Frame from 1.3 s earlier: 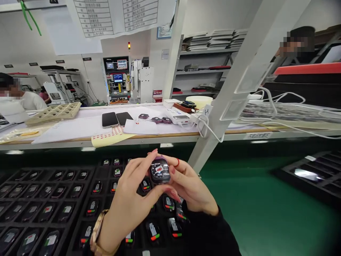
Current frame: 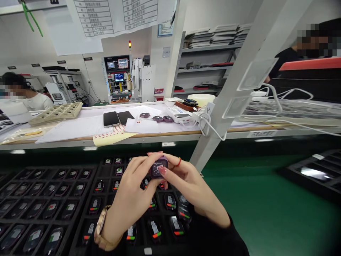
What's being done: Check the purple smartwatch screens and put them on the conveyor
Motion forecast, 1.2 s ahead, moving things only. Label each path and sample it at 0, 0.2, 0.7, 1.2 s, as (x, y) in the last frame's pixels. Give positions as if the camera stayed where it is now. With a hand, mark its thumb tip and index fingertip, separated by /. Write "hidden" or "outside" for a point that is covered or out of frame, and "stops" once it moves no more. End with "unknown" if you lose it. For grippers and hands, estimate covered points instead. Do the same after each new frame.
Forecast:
right hand: (157, 165)/(148, 155) (158, 174)/(149, 154) (158, 177)/(149, 154) (159, 172)/(149, 154)

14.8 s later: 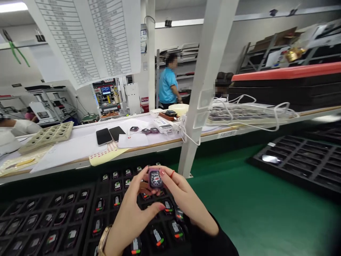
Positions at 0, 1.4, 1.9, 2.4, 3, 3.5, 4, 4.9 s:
purple smartwatch: (156, 178) (145, 180) (145, 180) (148, 183) (149, 183) (134, 169) (134, 168) (149, 179)
left hand: (159, 199)/(146, 167) (148, 189)/(144, 167) (146, 189)/(143, 168) (148, 192)/(147, 171) (150, 193)/(148, 172) (125, 169)/(140, 167) (124, 168)/(138, 169) (148, 187)/(146, 165)
right hand: (159, 169)/(147, 168) (153, 186)/(145, 165) (153, 187)/(144, 167) (154, 186)/(145, 164) (155, 182)/(144, 167) (156, 180)/(147, 163) (154, 181)/(144, 165) (152, 186)/(145, 164)

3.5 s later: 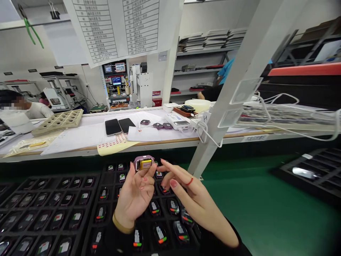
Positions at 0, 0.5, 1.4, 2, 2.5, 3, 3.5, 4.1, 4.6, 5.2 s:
purple smartwatch: (144, 164) (144, 162) (162, 177) (211, 166) (226, 197) (224, 189) (232, 185) (224, 187) (219, 186) (220, 184)
left hand: (134, 162)/(151, 163) (133, 161)/(149, 164) (159, 185)/(159, 162) (145, 178)/(147, 162) (138, 174)/(133, 160) (146, 175)/(143, 163) (156, 182)/(152, 169) (157, 182)/(153, 170) (158, 183)/(157, 171) unknown
right hand: (171, 180)/(162, 160) (168, 180)/(159, 161) (164, 185)/(159, 160) (210, 176)/(210, 156) (221, 198)/(229, 187) (216, 189)/(221, 180) (223, 184)/(233, 177) (216, 186)/(222, 178) (214, 186)/(223, 177) (216, 181)/(222, 177)

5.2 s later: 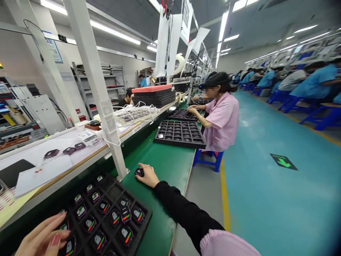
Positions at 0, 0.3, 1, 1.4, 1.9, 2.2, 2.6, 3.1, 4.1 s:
purple smartwatch: (139, 172) (140, 173) (136, 173) (137, 173) (132, 172) (103, 195) (53, 225) (39, 233) (62, 227)
right hand: (136, 172)/(138, 166) (137, 173)/(139, 166) (133, 175)/(135, 168) (133, 174)/(134, 169) (133, 175)/(131, 167) (104, 200)/(100, 185) (57, 234)/(43, 209) (62, 219)/(49, 211) (60, 238)/(53, 207)

